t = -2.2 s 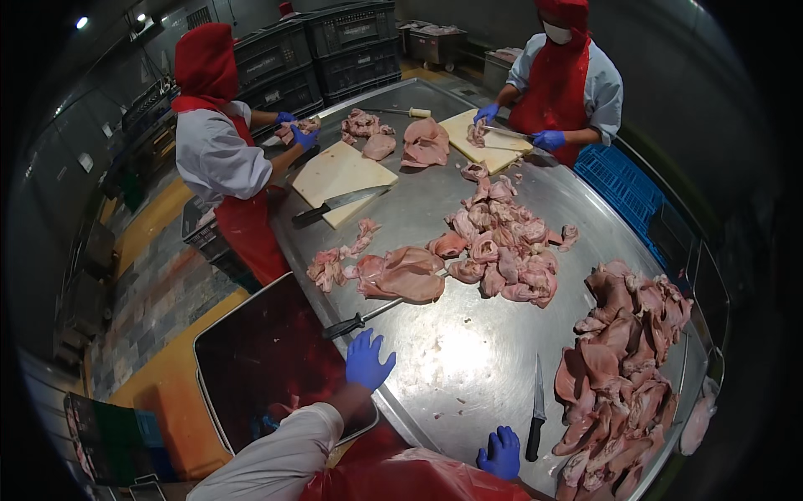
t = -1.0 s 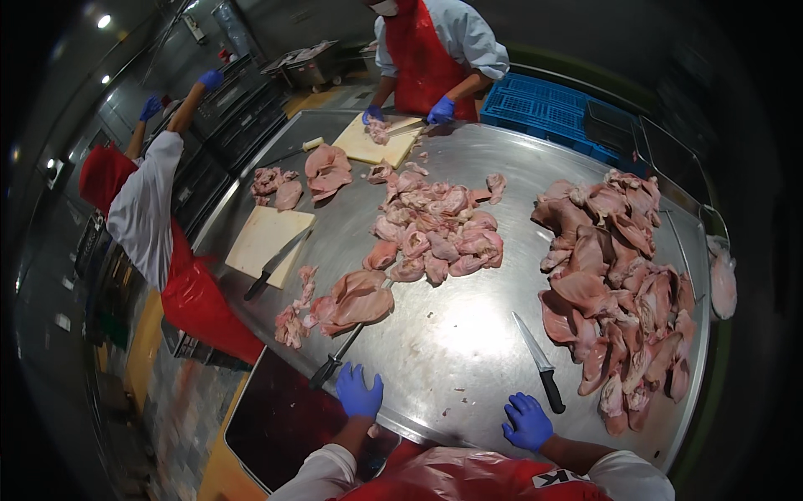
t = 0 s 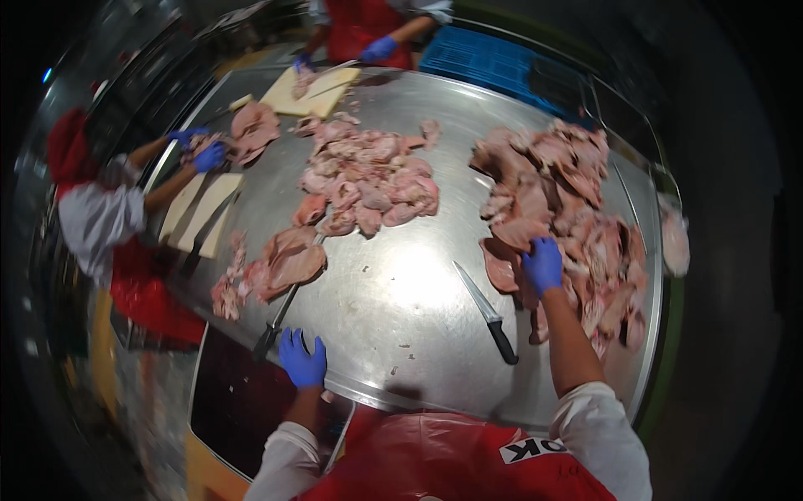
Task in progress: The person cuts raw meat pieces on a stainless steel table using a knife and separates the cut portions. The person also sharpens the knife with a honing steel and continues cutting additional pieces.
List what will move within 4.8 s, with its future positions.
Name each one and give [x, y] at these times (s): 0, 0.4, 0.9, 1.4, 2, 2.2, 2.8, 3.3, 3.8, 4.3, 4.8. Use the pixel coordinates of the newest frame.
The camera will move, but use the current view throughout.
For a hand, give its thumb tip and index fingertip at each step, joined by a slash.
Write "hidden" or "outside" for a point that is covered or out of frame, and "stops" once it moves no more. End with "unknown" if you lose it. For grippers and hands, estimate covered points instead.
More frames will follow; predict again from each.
black-handled knife: [487, 313] [487, 313] [487, 313] [483, 305] [463, 303] [419, 333] [422, 337] [398, 322] [408, 331] [424, 342] [425, 346]
flat pointed piece of raw meat: [521, 234] [519, 227] [359, 325] [374, 308] [364, 320] [366, 325] [375, 330] [374, 331] [372, 330] [369, 330] [383, 341]
lumpy chunk of raw meat: hidden hidden [364, 289] [389, 293] [383, 300] [387, 306] [389, 307] [387, 306] [382, 308] [388, 315] [384, 316]
left hand: [317, 340]/[298, 331] [322, 336]/[303, 328] [313, 336]/[299, 328] [392, 306]/[372, 296] [371, 318]/[364, 310] [382, 325]/[375, 315] [391, 331]/[384, 326] [390, 330]/[388, 324] [379, 327]/[377, 320] [369, 325]/[366, 320] [383, 341]/[366, 336]
right hand: [526, 253]/[533, 243] [522, 244]/[527, 244] [374, 338]/[371, 333] [497, 340]/[503, 329] [477, 335]/[482, 335] [447, 360]/[455, 361] [448, 364]/[461, 362] [421, 346]/[435, 343] [435, 351]/[448, 346] [449, 356]/[463, 350] [453, 361]/[464, 357]

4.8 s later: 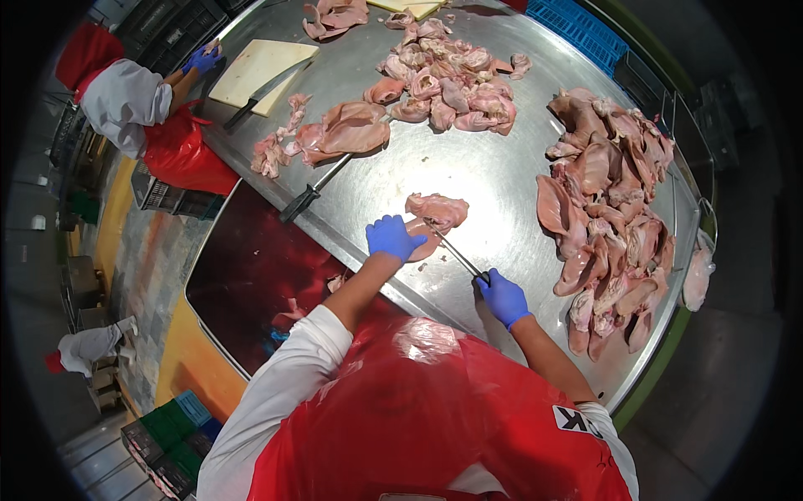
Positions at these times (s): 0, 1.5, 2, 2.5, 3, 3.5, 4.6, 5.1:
black-handled knife: [458, 256] [432, 238] [419, 231] [481, 279] [518, 267] [513, 268] [520, 249] [527, 257]
flat pointed piece of raw meat: [415, 240] [403, 239] [399, 238] [367, 208] [344, 130] stops
lumpy chunk of raw meat: [438, 209] [438, 209] [438, 209] [438, 209] [431, 207] [425, 80] [410, 110] [410, 110]
large flap of raw meat: [553, 208] [553, 208] [553, 208] [553, 208] [553, 208] [553, 208] [409, 197] [390, 186]
left hand: [418, 239]/[402, 229] [416, 243]/[407, 233] [394, 242]/[392, 235] [366, 201]/[355, 204] [426, 208]/[421, 173] [433, 99]/[410, 75] [410, 221]/[393, 184] [422, 199]/[393, 172]
right hand: [480, 281]/[489, 282] [451, 263]/[461, 262] [443, 255]/[453, 253] [491, 308]/[499, 309] [511, 299]/[512, 307] [513, 300]/[523, 308] [445, 217]/[447, 197] [529, 300]/[541, 297]

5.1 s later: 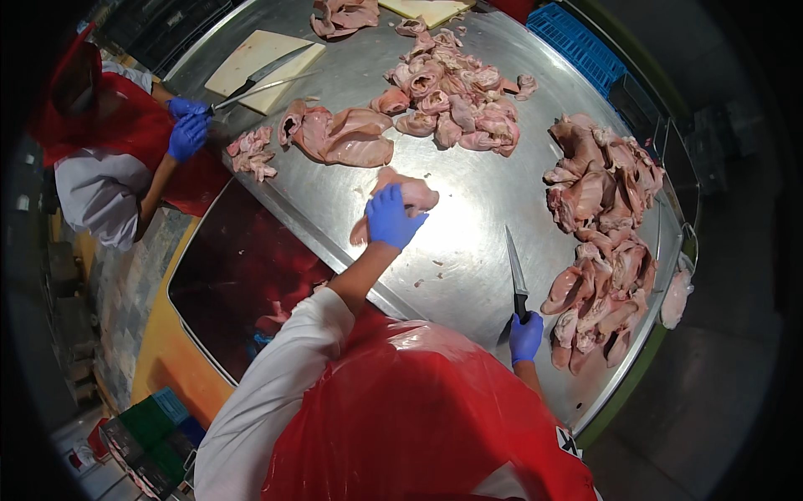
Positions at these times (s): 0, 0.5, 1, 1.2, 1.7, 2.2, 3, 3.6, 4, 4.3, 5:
black-handled knife: [517, 276] [510, 265] [491, 259] [487, 263] [498, 265] [494, 260] [452, 250] [448, 237] [458, 233] [480, 234] [481, 231]
large flap of raw meat: [391, 200] [399, 199] [411, 203] [418, 196] [446, 179] [402, 206] [400, 204] [400, 212] [409, 218] [428, 210] [416, 208]
knobbly chunk of raw meat: [415, 193] [426, 197] [438, 192] [439, 191] [465, 176] [426, 200] [424, 196] [424, 203] [422, 204] [443, 198] [446, 206]
left hand: [421, 215]/[393, 185] [417, 209]/[403, 192] [402, 196]/[399, 191] [438, 209]/[421, 191] [449, 187]/[438, 167] [425, 221]/[413, 198] [412, 213]/[403, 195] [416, 229]/[407, 208] [437, 219]/[414, 208] [441, 213]/[434, 201] [432, 214]/[434, 187]
right hand: [516, 316]/[527, 314] [509, 298]/[516, 303] [494, 293]/[494, 303] [492, 297]/[490, 309] [498, 294]/[496, 307] [495, 290]/[490, 302] [464, 285]/[467, 293] [465, 274]/[470, 282] [473, 267]/[478, 274] [484, 270]/[480, 278] [480, 264]/[475, 271]

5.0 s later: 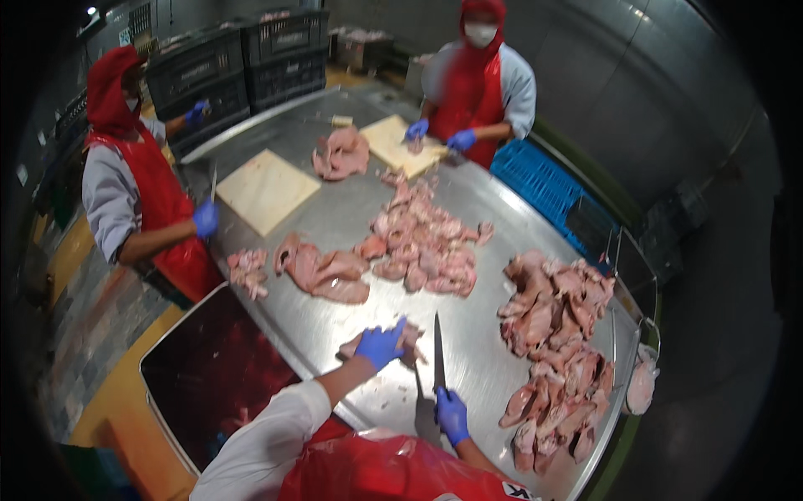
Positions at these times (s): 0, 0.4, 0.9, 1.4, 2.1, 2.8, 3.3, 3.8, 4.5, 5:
black-handled knife: [439, 361] [425, 354] [415, 353] [415, 362] [419, 371] [404, 356] [403, 360] [395, 351] [394, 349] [433, 373]
large flap of raw meat: [384, 342] [385, 343] [384, 351] [384, 347] [383, 358] stops
left hand: [397, 348]/[400, 325] [400, 349]/[389, 333] [397, 352]/[391, 348] [395, 353]/[391, 344] [389, 363]/[390, 355] [393, 363]/[386, 356] [390, 360]/[383, 355] [391, 359]/[382, 354] [390, 362]/[385, 355] [382, 368]/[385, 350]
right hand: [439, 389]/[435, 395] [432, 383]/[435, 390] [423, 387]/[428, 392] [427, 389]/[436, 394] [428, 388]/[440, 391] [412, 382]/[424, 385] [412, 382]/[423, 384] [411, 378]/[422, 379] [415, 378]/[424, 376] [438, 398]/[443, 405]

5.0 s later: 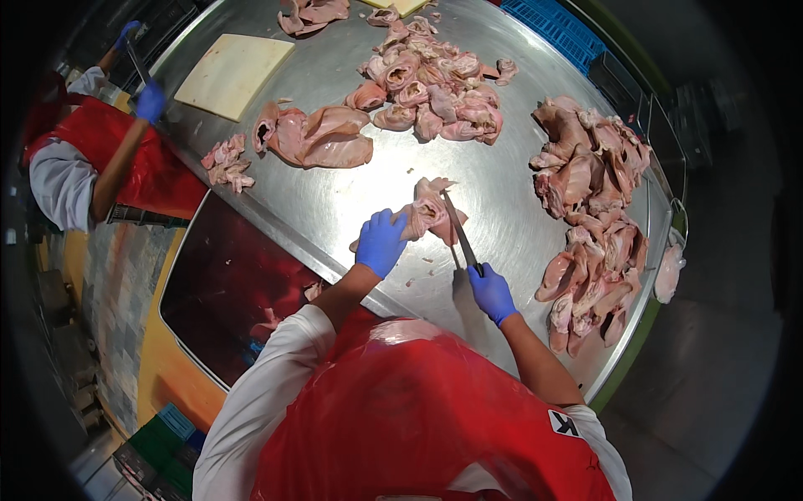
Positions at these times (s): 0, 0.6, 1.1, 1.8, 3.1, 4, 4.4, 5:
black-handled knife: [462, 238] [430, 240] [427, 235] [467, 272] [415, 226] [410, 232] [404, 234] [434, 257]
large flap of raw meat: [399, 225] [394, 230] [394, 227] [398, 233] [397, 236] [408, 251] [409, 255] [404, 264]
knobbly chunk of raw meat: [437, 210] [433, 214] [428, 214] [432, 213] [424, 213] [424, 222] stops
left hand: [402, 237]/[404, 214] [398, 243]/[398, 225] [399, 230]/[398, 217] [412, 235]/[396, 224] [408, 236]/[389, 230] [413, 260]/[412, 248] [411, 271]/[416, 252] [405, 275]/[411, 258]
right hand: [470, 269]/[475, 276] [443, 271]/[456, 273] [440, 264]/[455, 264] [480, 307]/[489, 310] [438, 255]/[448, 257] [447, 252]/[459, 252] [435, 258]/[444, 255] [459, 279]/[468, 279]

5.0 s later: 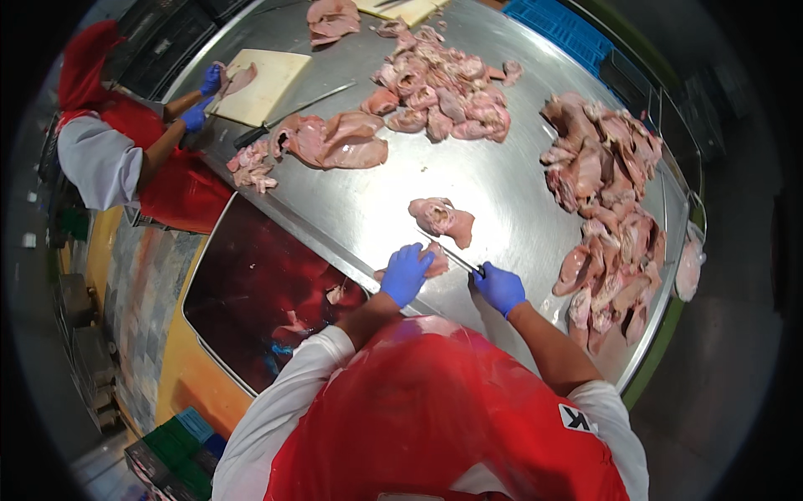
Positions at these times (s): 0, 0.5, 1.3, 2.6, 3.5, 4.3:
black-handled knife: [452, 254] [514, 268] [527, 270] [519, 252] hidden [524, 225]
black-handled honing steel: [289, 115] [289, 115] [289, 115] [290, 107] [401, 248] [467, 282]
large flap of raw meat: [423, 263] [336, 195] [333, 144] stops
knobbly chunk of raw meat: [443, 220] [443, 220] [460, 153] [431, 85] hidden hidden
left hand: [423, 272]/[429, 255] [351, 193]/[334, 186] [451, 158]/[434, 149] [267, 125]/[267, 120] [401, 279]/[401, 271] [445, 295]/[438, 295]
right hand: [476, 276]/[485, 276] [513, 296]/[514, 302] [517, 290]/[516, 299] [519, 281]/[523, 291] [498, 221]/[501, 224] [514, 227]/[515, 230]

